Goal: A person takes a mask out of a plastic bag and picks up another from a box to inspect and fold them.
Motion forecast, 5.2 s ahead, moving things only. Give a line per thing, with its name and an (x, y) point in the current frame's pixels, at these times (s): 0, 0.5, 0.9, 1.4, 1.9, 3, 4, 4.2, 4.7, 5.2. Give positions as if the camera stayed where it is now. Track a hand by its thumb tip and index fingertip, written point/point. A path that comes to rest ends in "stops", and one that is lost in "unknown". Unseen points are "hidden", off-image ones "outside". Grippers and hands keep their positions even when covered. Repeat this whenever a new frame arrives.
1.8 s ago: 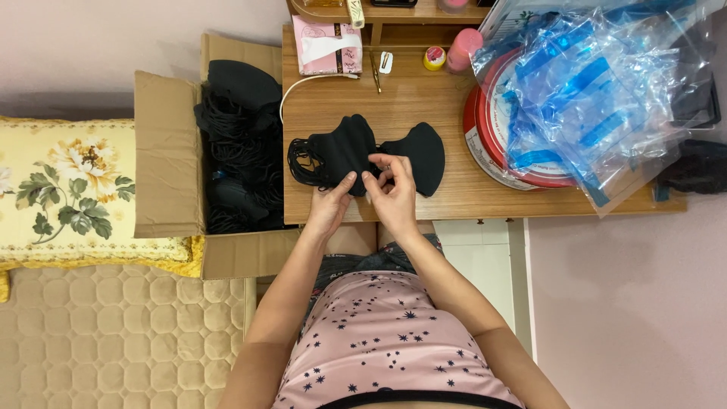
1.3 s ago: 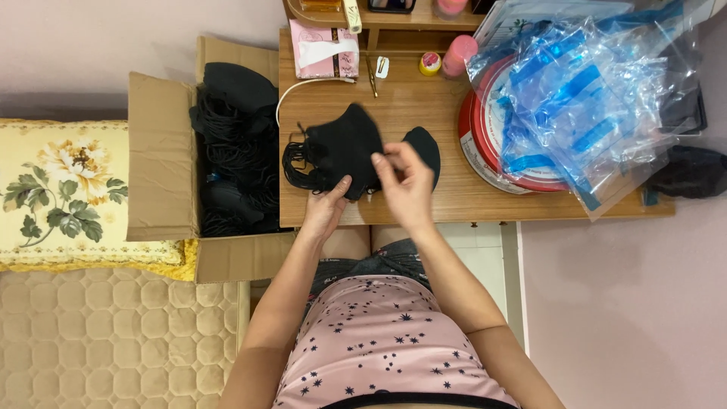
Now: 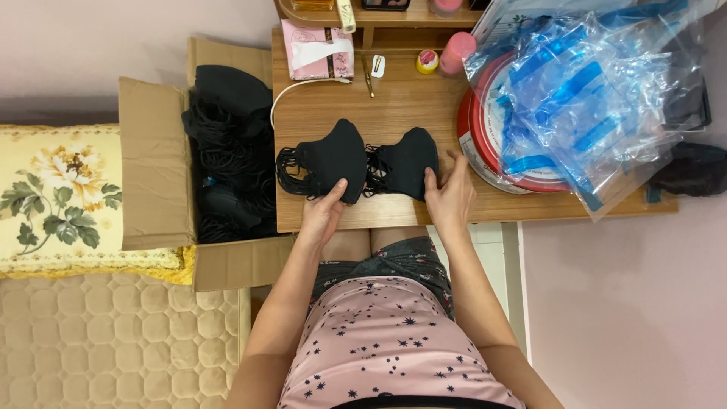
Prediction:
black face mask: (337, 160) (334, 158) (335, 159) (346, 147) (421, 149) (409, 158) (409, 158) (409, 158) hidden hidden
black face mask: hidden hidden hidden hidden (337, 161) (336, 163) (328, 157) (326, 158) (412, 132) (415, 158)
right hand: (432, 172)/(450, 153) (353, 178)/(361, 143) (351, 182)/(355, 149) (376, 157)/(373, 154) (438, 154)/(438, 155) (402, 163)/(404, 150) (348, 186)/(356, 159) (354, 174)/(357, 169) (436, 144)/(438, 143) (433, 166)/(435, 161)

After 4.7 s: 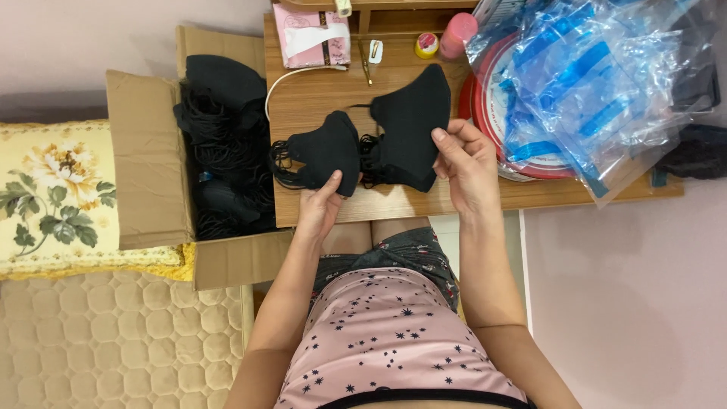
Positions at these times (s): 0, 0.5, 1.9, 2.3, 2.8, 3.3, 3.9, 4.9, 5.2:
black face mask: (412, 123) (415, 149) (406, 147) (406, 147) (406, 147) (406, 147) hidden hidden hidden
black face mask: (331, 152) (330, 151) (332, 151) (331, 150) (330, 150) (347, 138) (412, 150) stops
right hand: (437, 133)/(439, 131) (434, 155)/(436, 150) (351, 187)/(363, 153) (351, 182)/(358, 152) (345, 183)/(349, 159) (383, 146)/(387, 142) (434, 153)/(436, 152) (358, 181)/(360, 155) (348, 190)/(350, 159)

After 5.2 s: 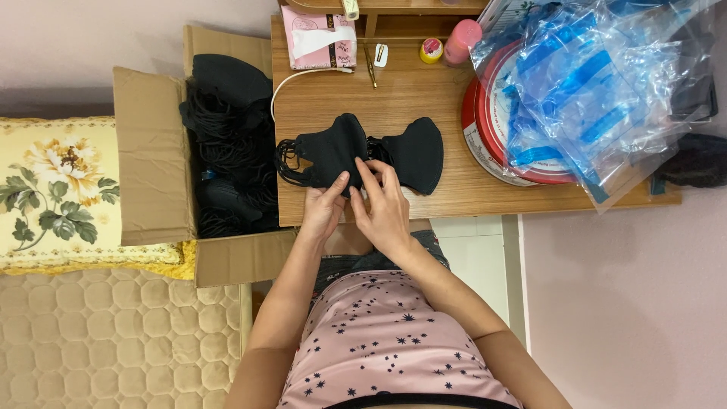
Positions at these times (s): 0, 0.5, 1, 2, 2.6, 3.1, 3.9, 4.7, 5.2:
black face mask: (337, 151) (349, 145) (433, 130) (416, 154) (419, 155) (419, 155) hidden hidden hidden
black face mask: hidden hidden (336, 153) (337, 153) (336, 153) (335, 153) (435, 129) (418, 155) (421, 153)
left hand: (346, 180)/(342, 168) (347, 171)/(336, 148) stops
right hand: (354, 189)/(356, 159) (382, 157)/(383, 150) (458, 142)/(459, 138) (440, 163)/(442, 148) (359, 166)/(368, 138) (350, 172)/(361, 153) (460, 137)/(462, 132) (443, 157)/(444, 149) (437, 154)/(446, 138)

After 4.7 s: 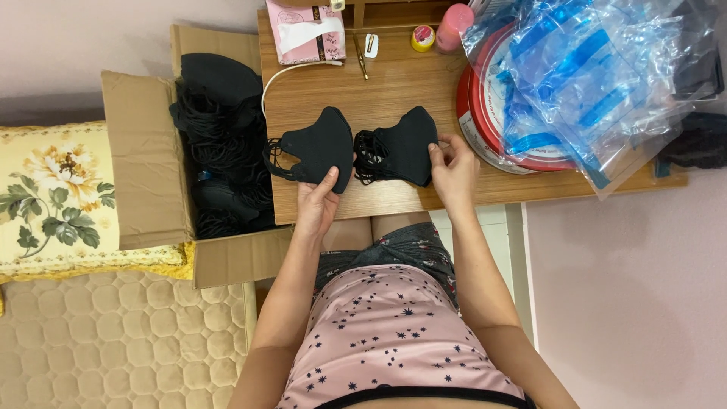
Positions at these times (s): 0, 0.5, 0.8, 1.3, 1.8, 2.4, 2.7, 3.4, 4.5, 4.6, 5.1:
black face mask: (324, 147) (326, 148) (328, 147) (326, 145) (337, 138) (416, 129) (409, 138) stops
left hand: (339, 168)/(327, 144) (337, 168)/(327, 147) (338, 167)/(326, 147) (340, 172)/(333, 155) (337, 168)/(329, 151) (338, 167)/(329, 152) (338, 166)/(328, 145) (340, 168)/(331, 146) (339, 173)/(335, 164) (339, 172)/(335, 162) (336, 167)/(327, 149)
right hand: (435, 147)/(437, 138) (427, 144)/(437, 127) (357, 159)/(355, 141) (343, 173)/(344, 144) (370, 148)/(374, 140) (437, 133)/(440, 132) (434, 142)/(435, 141) (431, 144)/(437, 134) (345, 172)/(347, 137) (342, 173)/(344, 139) (353, 154)/(354, 147)

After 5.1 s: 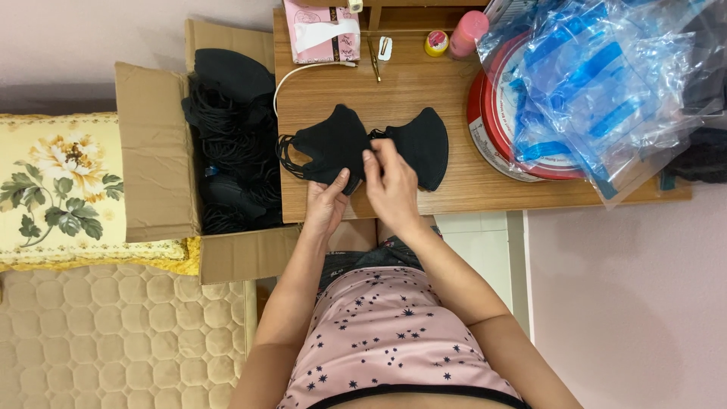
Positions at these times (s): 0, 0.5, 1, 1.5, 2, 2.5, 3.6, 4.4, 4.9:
black face mask: (337, 144) (430, 115) (419, 146) (419, 148) (421, 143) (421, 143) hidden hidden hidden
black face mask: hidden (339, 149) (335, 148) (336, 150) (338, 149) (337, 148) (394, 114) (421, 147) (424, 144)
right hand: (367, 155)/(368, 148) (454, 124)/(455, 123) (443, 152)/(441, 149) (444, 153)/(449, 143) (416, 151)/(420, 137) (358, 172)/(363, 138) (426, 128)/(429, 120) (448, 148)/(447, 142) (417, 149)/(421, 135)

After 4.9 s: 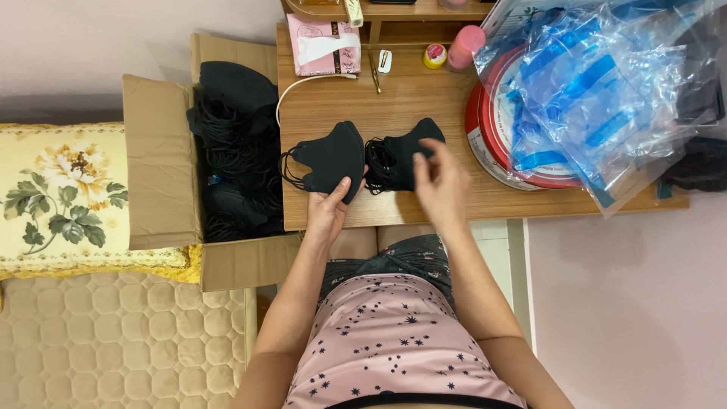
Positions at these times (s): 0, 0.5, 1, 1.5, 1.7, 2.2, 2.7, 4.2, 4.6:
black face mask: (336, 159) (338, 157) (336, 160) (339, 160) (340, 160) (337, 159) (345, 157) (420, 153) (420, 153)
right hand: (417, 157)/(420, 144) (359, 181)/(366, 149) (360, 175)/(364, 149) (362, 181)/(369, 147) (362, 180)/(370, 149) (360, 180)/(362, 150) (377, 161)/(379, 157) (440, 151)/(446, 139) (358, 174)/(367, 160)

